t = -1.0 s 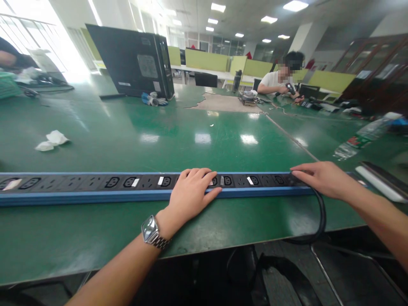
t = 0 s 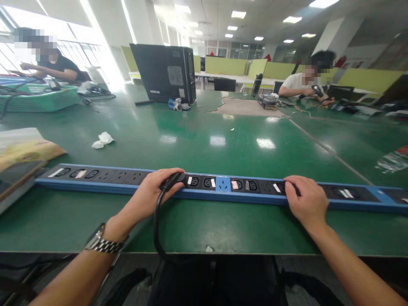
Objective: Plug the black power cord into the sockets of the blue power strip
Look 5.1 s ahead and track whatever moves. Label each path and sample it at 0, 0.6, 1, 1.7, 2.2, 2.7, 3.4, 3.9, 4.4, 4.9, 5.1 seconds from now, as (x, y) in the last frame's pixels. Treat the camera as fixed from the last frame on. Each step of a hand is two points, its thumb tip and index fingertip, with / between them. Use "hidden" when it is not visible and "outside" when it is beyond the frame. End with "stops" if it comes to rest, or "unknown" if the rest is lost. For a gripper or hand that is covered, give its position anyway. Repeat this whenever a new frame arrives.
black power cord with plug: (172, 179) (175, 179) (223, 182) (274, 185) (288, 177) (334, 189) (168, 176) (187, 173) (221, 180) (219, 180) (227, 183)
left hand: (184, 184)/(184, 174) (185, 183)/(183, 173) (229, 185)/(227, 176) (248, 195)/(246, 170) (240, 197)/(239, 177) (242, 197)/(239, 177) (182, 175)/(176, 160) (201, 176)/(197, 163) (230, 185)/(228, 173) (229, 186)/(227, 176) (225, 188)/(237, 172)
right hand: (289, 184)/(285, 183) (290, 184)/(285, 182) (291, 185)/(285, 182) (276, 182)/(271, 181) (290, 175)/(286, 171) (334, 189)/(336, 184) (283, 180)/(282, 176) (287, 186)/(281, 182) (287, 186)/(281, 181) (287, 187)/(281, 182) (286, 182)/(282, 180)

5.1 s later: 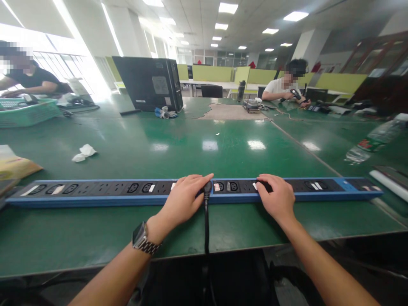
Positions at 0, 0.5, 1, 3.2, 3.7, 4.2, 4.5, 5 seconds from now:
black power cord with plug: (208, 186) (233, 171) (252, 183) (301, 184) (303, 185) (317, 131) (247, 168) (142, 184)
left hand: (205, 191)/(216, 175) (217, 183)/(215, 150) (209, 187)/(208, 180) (209, 186)/(207, 179) (214, 186)/(209, 181) (254, 201)/(246, 177) (250, 194)/(239, 163) (150, 187)/(145, 173)
right hand: (261, 180)/(259, 179) (222, 174)/(223, 173) (246, 180)/(245, 186) unknown

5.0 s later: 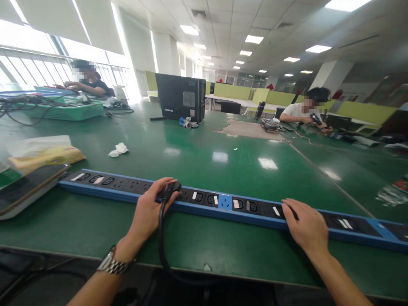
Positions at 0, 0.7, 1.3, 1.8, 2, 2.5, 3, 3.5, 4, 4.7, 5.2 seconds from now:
black power cord with plug: (171, 188) (181, 190) (220, 196) (229, 200) (238, 191) (270, 203) (272, 204) (287, 191) (326, 210) (263, 207) (181, 188)
left hand: (178, 192)/(174, 178) (187, 195)/(188, 185) (224, 201)/(224, 191) (224, 202)/(232, 194) (241, 198)/(239, 186) (264, 209)/(261, 188) (249, 219)/(244, 193) (248, 217)/(244, 191) (248, 217)/(244, 191) (260, 223)/(260, 198) (187, 193)/(184, 183)
right hand: (284, 205)/(284, 202) (285, 202)/(282, 200) (286, 203)/(282, 199) (286, 203)/(282, 199) (286, 202)/(282, 199) (271, 199)/(265, 201) (266, 199)/(270, 206) (284, 190)/(282, 191) (322, 207)/(320, 206) (264, 209)/(265, 191) (279, 205)/(276, 202)

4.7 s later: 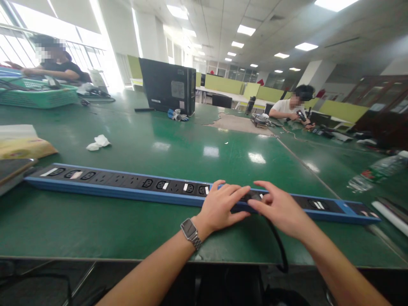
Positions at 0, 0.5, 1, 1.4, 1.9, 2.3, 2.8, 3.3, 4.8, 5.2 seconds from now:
black power cord with plug: (252, 198) (171, 182) (201, 185) (218, 191) (236, 195) (248, 207) (260, 192) (259, 194) (309, 200) (308, 201)
left hand: (250, 213)/(250, 190) (177, 187)/(174, 177) (205, 189)/(201, 179) (220, 193)/(220, 184) (235, 201)/(238, 190) (239, 212)/(244, 190) (223, 197)/(218, 185) stops
right hand: (254, 199)/(254, 183) (267, 196)/(265, 193) (267, 196)/(264, 193) (267, 196)/(263, 192) (259, 205)/(257, 194) (253, 207)/(250, 199) (260, 189)/(257, 192) (254, 193)/(255, 190) (307, 195)/(306, 196) (304, 200)/(305, 199)

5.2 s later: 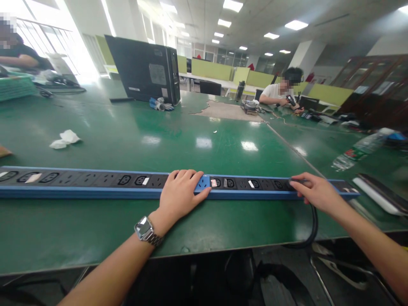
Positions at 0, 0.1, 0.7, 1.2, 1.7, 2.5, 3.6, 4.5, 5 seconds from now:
black power cord with plug: (293, 184) (291, 185) (136, 177) (149, 182) (187, 177) (199, 179) (203, 182) (246, 182) (241, 185)
left hand: (209, 188)/(204, 175) (207, 187)/(202, 176) (154, 175)/(145, 163) (160, 186)/(165, 173) (193, 184)/(191, 171) (203, 185)/(204, 174) (198, 187)/(206, 177) (219, 190)/(216, 177) (220, 190)/(215, 177)
right hand: (290, 183)/(290, 182) (292, 179)/(295, 180) (251, 179)/(253, 176) (254, 183)/(253, 179) (254, 183)/(253, 179) (254, 183)/(253, 179) (254, 182)/(253, 178) (242, 177)/(245, 185) (234, 175)/(244, 181)

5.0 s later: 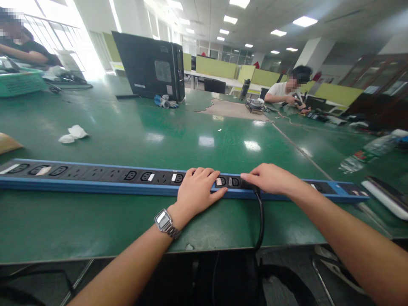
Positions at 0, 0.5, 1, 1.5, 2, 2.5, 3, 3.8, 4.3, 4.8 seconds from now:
black power cord with plug: (246, 183) (239, 181) (239, 181) (250, 182) (248, 182) (249, 182) (248, 181) (355, 117) (283, 180) (300, 183)
left hand: (225, 187)/(221, 174) (225, 187)/(221, 175) (225, 187)/(221, 175) (252, 198)/(241, 177) (248, 195)/(239, 180) (248, 195)/(239, 180) (248, 194)/(239, 179) (253, 199)/(239, 180) stops
right hand: (240, 172)/(249, 179) (227, 164)/(237, 176) (227, 165)/(237, 176) (246, 174)/(251, 175) (247, 175)/(243, 173) (249, 174)/(247, 174) (250, 172)/(249, 173) (376, 108)/(351, 108) (280, 173)/(276, 179) (299, 177)/(297, 184)

